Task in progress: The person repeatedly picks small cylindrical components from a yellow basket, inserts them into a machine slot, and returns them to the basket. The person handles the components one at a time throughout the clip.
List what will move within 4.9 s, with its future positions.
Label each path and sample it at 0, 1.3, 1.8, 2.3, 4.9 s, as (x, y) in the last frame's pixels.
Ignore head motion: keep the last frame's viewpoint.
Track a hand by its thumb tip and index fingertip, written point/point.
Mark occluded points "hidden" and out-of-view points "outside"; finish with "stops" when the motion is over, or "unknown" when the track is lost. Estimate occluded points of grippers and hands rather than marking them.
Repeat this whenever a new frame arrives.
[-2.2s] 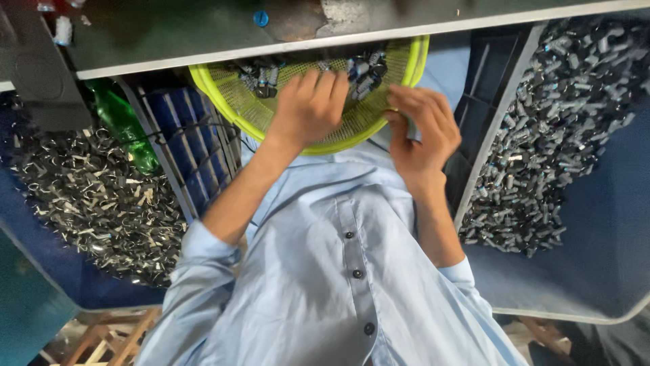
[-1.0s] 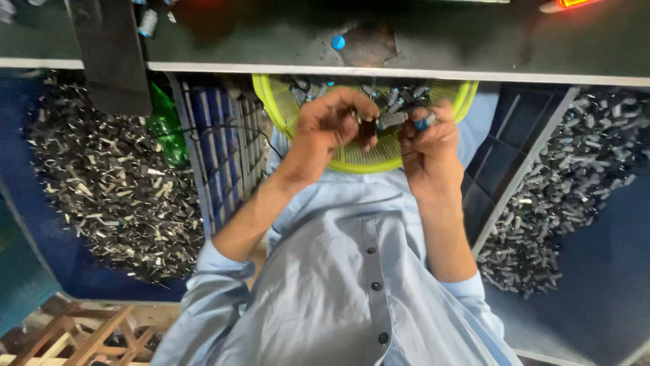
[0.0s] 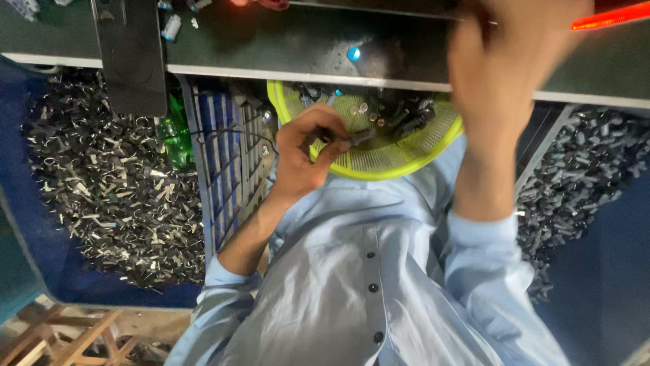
grey cylindrical component with blue cap: (361, 136) (409, 124) hidden hidden hidden
left hand: (345, 143)/(341, 135) (141, 223)/(155, 220) (396, 128)/(386, 119) (362, 119)/(362, 115) (373, 144)/(391, 111)
right hand: (462, 18)/(476, 10) (402, 122)/(434, 112) unknown

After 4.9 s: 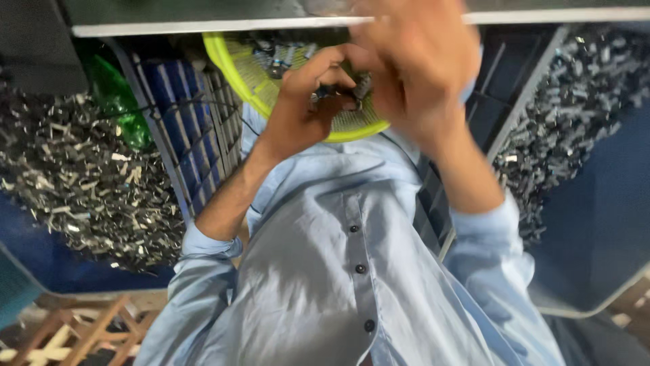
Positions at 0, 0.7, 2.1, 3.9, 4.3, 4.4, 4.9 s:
grey cylindrical component with blue cap: (355, 100) (377, 90) hidden hidden hidden hidden hidden
grey cylindrical component with blue cap: hidden hidden hidden hidden (329, 108) (334, 110) (369, 101)
left hand: (344, 100)/(357, 58) (351, 106)/(347, 94) (264, 96)/(296, 106) (297, 71)/(291, 72) (314, 107)/(311, 94) (332, 119)/(329, 99) (348, 111)/(344, 99)
right hand: (363, 64)/(371, 50) (375, 98)/(404, 87) unknown

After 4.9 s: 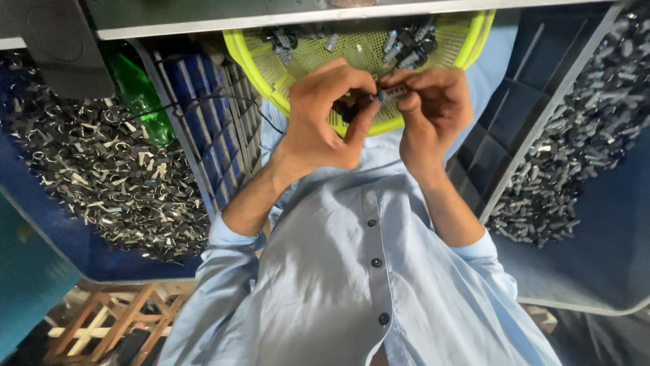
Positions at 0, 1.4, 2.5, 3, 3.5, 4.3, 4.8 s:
grey cylindrical component with blue cap: hidden (323, 88) (393, 61) hidden hidden hidden hidden
grey cylindrical component with blue cap: hidden hidden hidden hidden hidden (376, 98) (392, 75)
left hand: (370, 105)/(366, 94) (277, 81)/(285, 69) (146, 218)/(165, 194) (409, 72)/(408, 59) (393, 87)/(396, 59) (368, 105)/(366, 86) (338, 129)/(349, 121)

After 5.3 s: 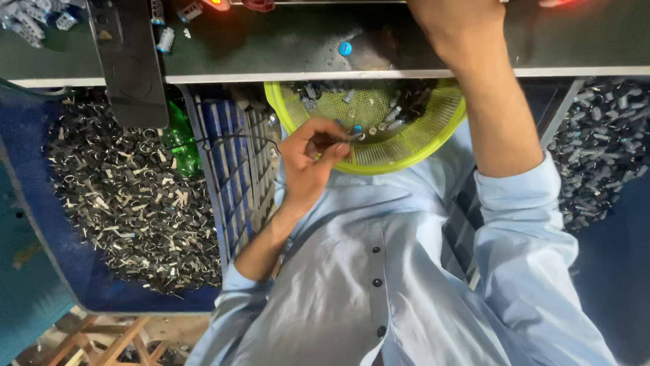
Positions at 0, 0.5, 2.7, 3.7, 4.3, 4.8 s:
grey cylindrical component with blue cap: hidden hidden (382, 131) (403, 142) (407, 98) hidden
left hand: (348, 145)/(341, 135) (322, 139)/(327, 141) (370, 144)/(375, 129) (376, 163)/(389, 147) (359, 151)/(362, 144) (348, 144)/(356, 162)

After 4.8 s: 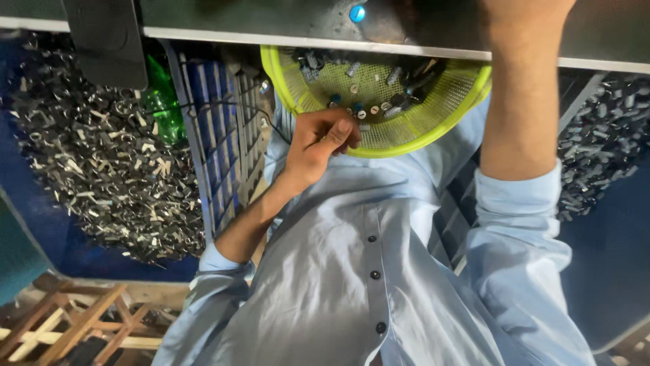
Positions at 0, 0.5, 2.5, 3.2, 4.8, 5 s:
left hand: (348, 123)/(353, 143) (356, 117)/(358, 133) (394, 78)/(396, 68) (392, 121)/(387, 103) (335, 116)/(339, 129) (329, 101)/(331, 111)

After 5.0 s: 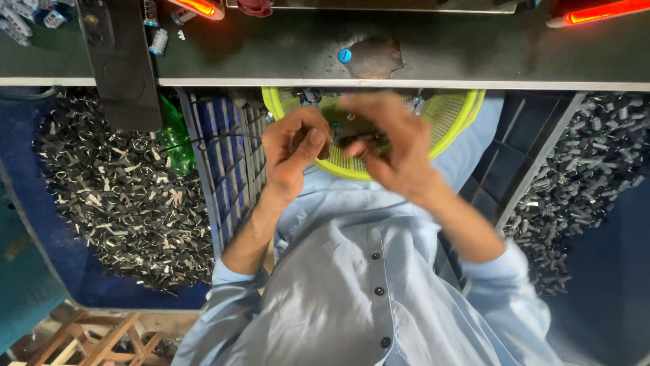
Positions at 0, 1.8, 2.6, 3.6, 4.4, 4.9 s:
left hand: (325, 131)/(328, 140) (350, 147)/(355, 136) (358, 176)/(366, 173) (326, 156)/(331, 165) (347, 152)/(362, 143) (369, 160)/(371, 142)
right hand: (348, 143)/(356, 111) (386, 124)/(402, 86) (383, 140)/(395, 134) outside (383, 135)/(397, 124) unknown

